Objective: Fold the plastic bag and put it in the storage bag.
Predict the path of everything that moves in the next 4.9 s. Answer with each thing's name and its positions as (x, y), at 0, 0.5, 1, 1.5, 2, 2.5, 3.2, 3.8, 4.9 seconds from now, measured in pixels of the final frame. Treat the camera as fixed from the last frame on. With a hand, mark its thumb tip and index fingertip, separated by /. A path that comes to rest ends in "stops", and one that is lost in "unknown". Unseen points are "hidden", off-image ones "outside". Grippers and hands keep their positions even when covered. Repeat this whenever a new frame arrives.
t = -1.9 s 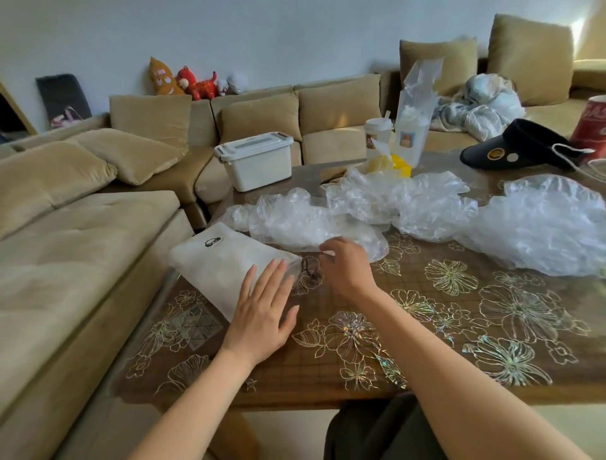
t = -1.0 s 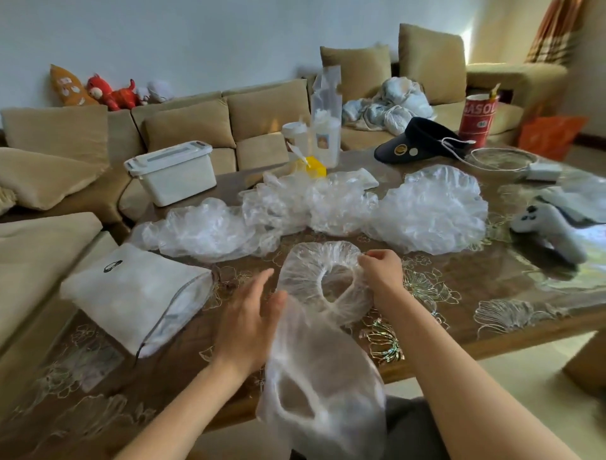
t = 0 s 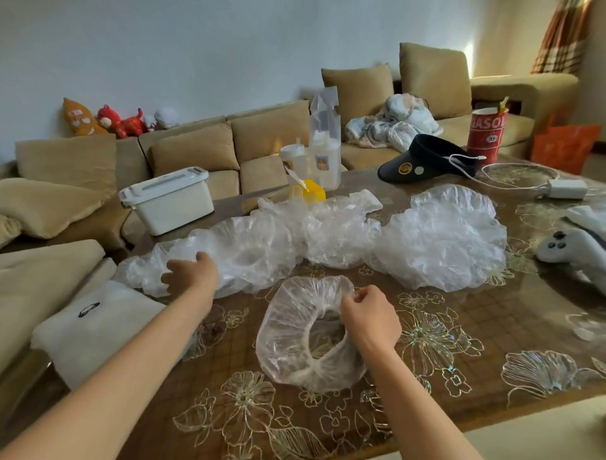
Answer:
clear elastic-rimmed plastic bag: (308, 332) (321, 336) (305, 346) (291, 345) (305, 333) (322, 353) (328, 359) (321, 357) (315, 340)
left hand: (199, 258)/(182, 264) (288, 309)/(282, 318) (268, 317)/(263, 339) (251, 349)/(241, 371) (263, 319)/(256, 336) (274, 326)/(257, 315) (313, 346)/(310, 314) (293, 364)/(304, 354) (271, 352)/(284, 347)
right hand: (349, 284)/(354, 298) (350, 328)/(356, 307) (350, 348)/(367, 356) (332, 316)/(340, 325) (353, 324)/(368, 316) (338, 319)/(361, 335) (344, 336)/(334, 314) (346, 359)/(344, 353) (355, 341)/(362, 354)

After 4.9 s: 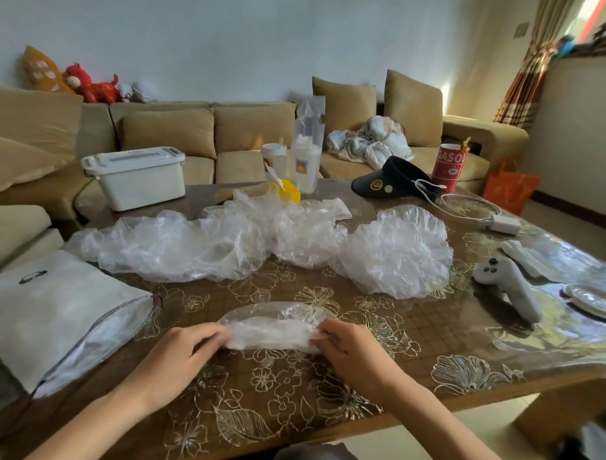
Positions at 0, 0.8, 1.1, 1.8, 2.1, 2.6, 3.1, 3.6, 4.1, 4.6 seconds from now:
clear elastic-rimmed plastic bag: (275, 329) (272, 329) (258, 312) (71, 373) (20, 394) (122, 371) (140, 352) (132, 361) (97, 319) (134, 295)
left hand: (230, 337)/(243, 333) (228, 311)/(218, 327) (211, 269)/(208, 285) (25, 261)/(48, 262) (68, 271)/(59, 283) (121, 314)/(128, 317) (115, 306)/(119, 310) (127, 311)/(159, 313) (92, 276)/(124, 284) (126, 292)/(139, 281)
right hand: (311, 334)/(316, 347) (317, 305)/(323, 301) (308, 295)/(318, 274) outside (29, 379)/(49, 318) (102, 330)/(108, 323) (145, 313)/(124, 309) (160, 323)/(126, 322) (117, 351)/(94, 281) (108, 314)/(113, 334)

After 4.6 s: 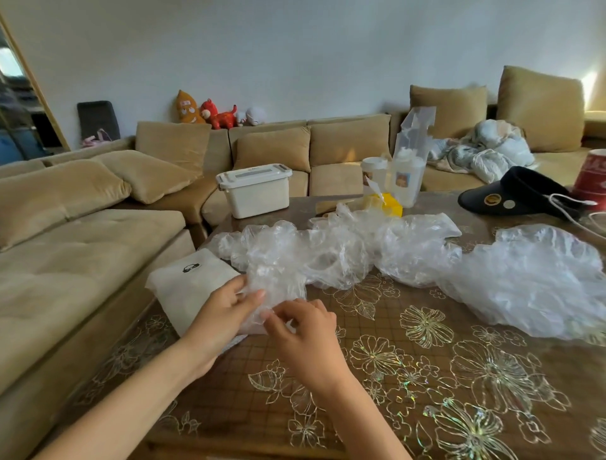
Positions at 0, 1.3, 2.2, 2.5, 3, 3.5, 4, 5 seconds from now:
clear elastic-rimmed plastic bag: (273, 292) (290, 317) (266, 330) (258, 350) (278, 327) (234, 318) (235, 331) hidden
white drawstring storage bag: (194, 292) (194, 292) (194, 292) (194, 292) (194, 292) (211, 299) (220, 304) (206, 296)
left hand: (266, 289)/(274, 281) (271, 323)/(288, 305) (265, 316)/(266, 310) (252, 334)/(255, 321) (228, 321)/(219, 281) (225, 300)/(247, 293) (227, 306)/(241, 283) (233, 320)/(225, 287)
right hand: (258, 306)/(259, 323) (303, 324)/(296, 311) (259, 347)/(265, 333) (247, 348)/(255, 341) (281, 325)/(285, 323) (238, 317)/(235, 312) (224, 318)/(237, 334) (319, 302)/(320, 285)

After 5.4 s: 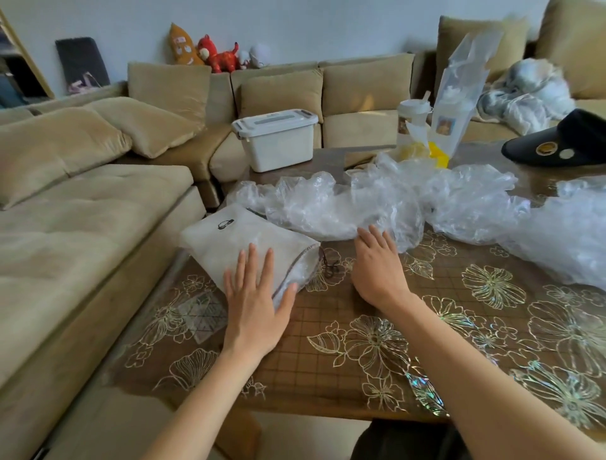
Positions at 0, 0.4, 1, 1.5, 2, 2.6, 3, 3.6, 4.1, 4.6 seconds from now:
clear elastic-rimmed plastic bag: (383, 211) (381, 235) (414, 290) (403, 307) (405, 308) (387, 302) (398, 299) (425, 354) (417, 324) (417, 316)
left hand: (295, 280)/(270, 247) (311, 282)/(291, 251) (368, 261)/(374, 272) (365, 285)/(364, 303) (399, 289)/(377, 254) (436, 367)/(410, 340) (398, 342)/(400, 334) (390, 371)/(392, 356) (368, 297)/(359, 309) (376, 287)/(366, 296)
right hand: (359, 253)/(355, 222) (397, 248)/(400, 227) (461, 284)/(460, 265) (446, 296)/(454, 294) (427, 281)/(414, 253) (457, 297)/(437, 273) (437, 320)/(420, 293) (483, 383)/(457, 369) (460, 296)/(483, 328) (473, 298)/(470, 280)

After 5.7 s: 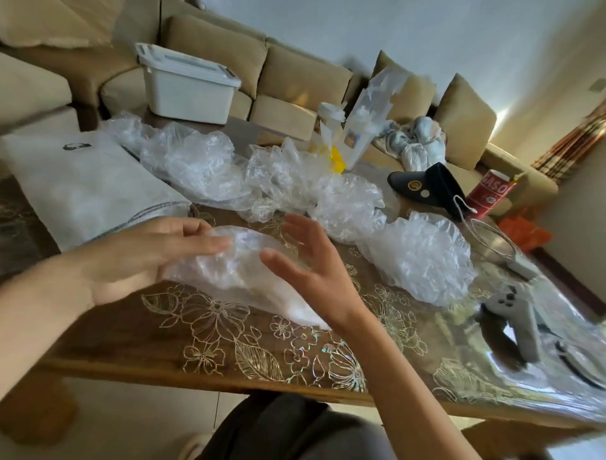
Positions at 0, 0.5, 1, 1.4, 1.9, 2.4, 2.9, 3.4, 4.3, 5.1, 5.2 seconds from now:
clear elastic-rimmed plastic bag: (244, 270) (236, 308) (279, 300) (286, 279) (287, 275) (288, 264) (288, 264) (289, 283) (283, 267) (295, 267) (291, 267)
left hand: (235, 249)/(233, 252) (238, 217)/(221, 200) (242, 227)/(243, 228) (286, 194)/(285, 190) (308, 283)/(303, 235) (327, 280)/(327, 279) (324, 307)/(312, 302) (288, 220)/(271, 214) (289, 233)/(291, 225) (288, 202)/(306, 231) (293, 211)/(307, 229)
right hand: (258, 252)/(279, 215) (251, 359)/(245, 340) (318, 351)/(310, 331) (304, 261)/(306, 261) (296, 285)/(300, 247) (314, 220)/(300, 218) (292, 205)/(273, 209) (308, 222)/(315, 231) (301, 234)/(296, 232) (304, 239)/(309, 234) (302, 241)/(307, 235)

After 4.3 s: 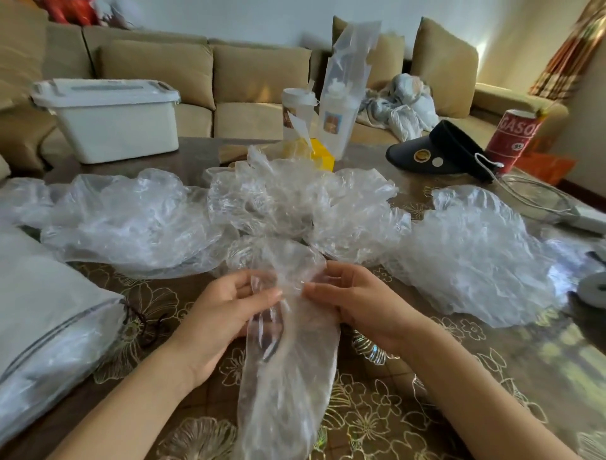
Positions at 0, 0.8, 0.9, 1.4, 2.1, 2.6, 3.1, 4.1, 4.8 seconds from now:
clear elastic-rimmed plastic bag: (289, 346) (305, 347) (300, 351) (292, 359) (256, 304) (279, 289) (283, 281) (278, 302) (140, 411)
left hand: (283, 292)/(283, 274) (268, 250)/(308, 279) (278, 264)/(308, 277) (288, 316)/(295, 289) (258, 273)/(276, 269) (285, 265)/(311, 271) (276, 294)/(285, 272) (263, 271)/(285, 291) (114, 430)/(127, 394)
right hand: (301, 286)/(293, 284) (307, 292)/(313, 293) (306, 296)/(309, 296) (283, 293)/(284, 279) (286, 324)/(245, 272) (270, 307)/(283, 326) (274, 299)/(314, 236) (302, 304)/(318, 311) (154, 424)/(156, 401)

